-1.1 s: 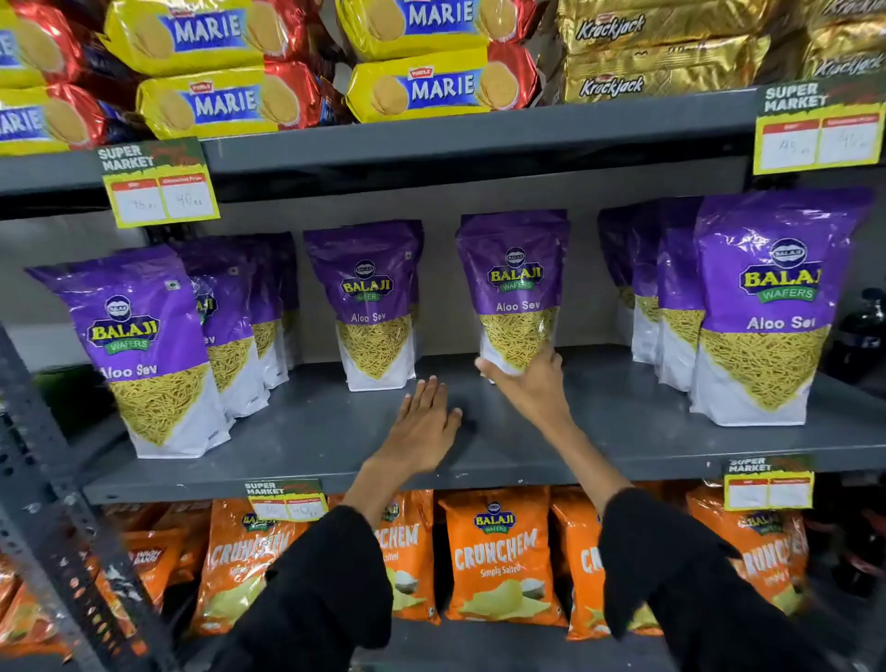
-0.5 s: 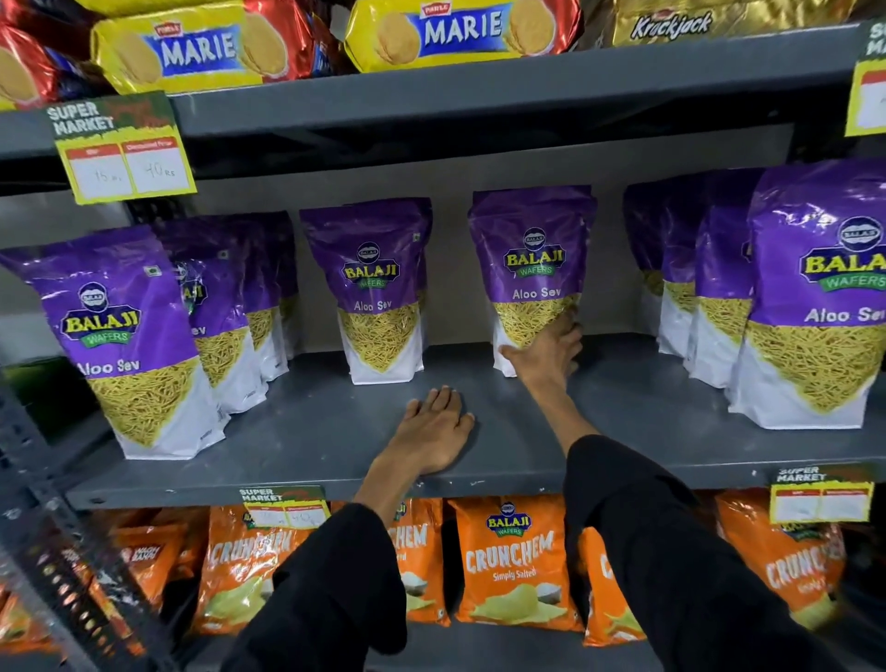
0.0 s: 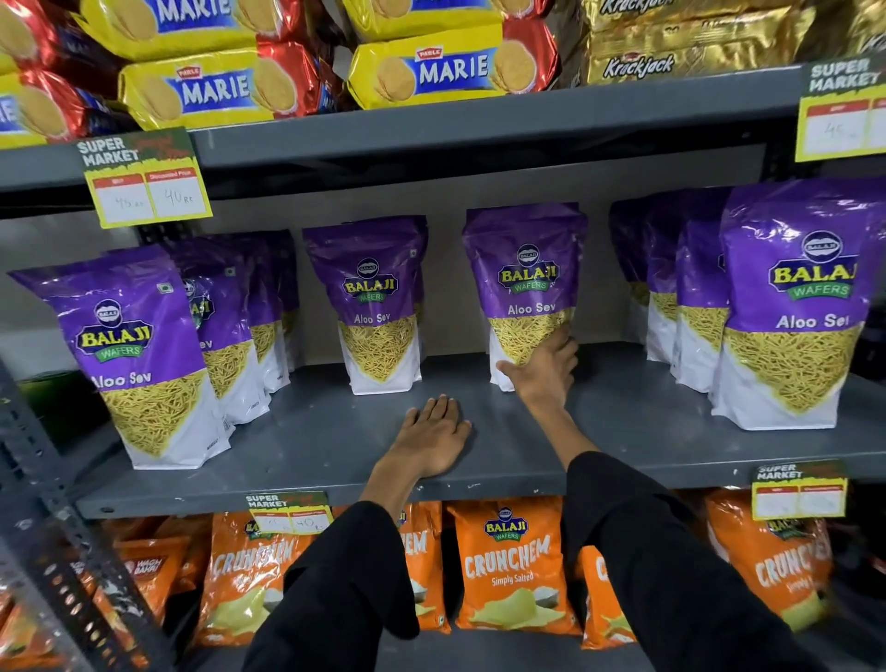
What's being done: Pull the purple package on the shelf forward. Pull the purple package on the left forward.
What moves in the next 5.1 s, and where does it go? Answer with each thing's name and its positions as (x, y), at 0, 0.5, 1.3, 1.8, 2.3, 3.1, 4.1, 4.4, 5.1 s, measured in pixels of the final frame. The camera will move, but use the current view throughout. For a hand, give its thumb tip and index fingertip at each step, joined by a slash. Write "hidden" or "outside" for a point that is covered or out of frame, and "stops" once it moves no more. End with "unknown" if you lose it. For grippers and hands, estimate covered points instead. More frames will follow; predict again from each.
purple Balaji Aloo Sev package: (527, 295) (536, 303) (559, 324) (557, 323) (552, 322) (539, 325) stops
purple Balaji Aloo Sev package: (371, 308) (371, 308) (371, 308) (371, 308) (371, 308) (371, 308) (376, 307) (374, 320) (357, 344)
left hand: (465, 420)/(453, 396) (466, 420)/(453, 397) (465, 421)/(451, 404) (464, 421)/(452, 405) (468, 421)/(454, 402) (294, 423)/(294, 417) (300, 433)/(305, 409) stops
right hand: (496, 369)/(569, 331) (501, 386)/(581, 342) (518, 415)/(611, 366) (516, 415)/(608, 367) (511, 411)/(605, 367) (339, 385)/(400, 352) (337, 381)/(415, 344) (332, 397)/(412, 357) (307, 444)/(401, 387)

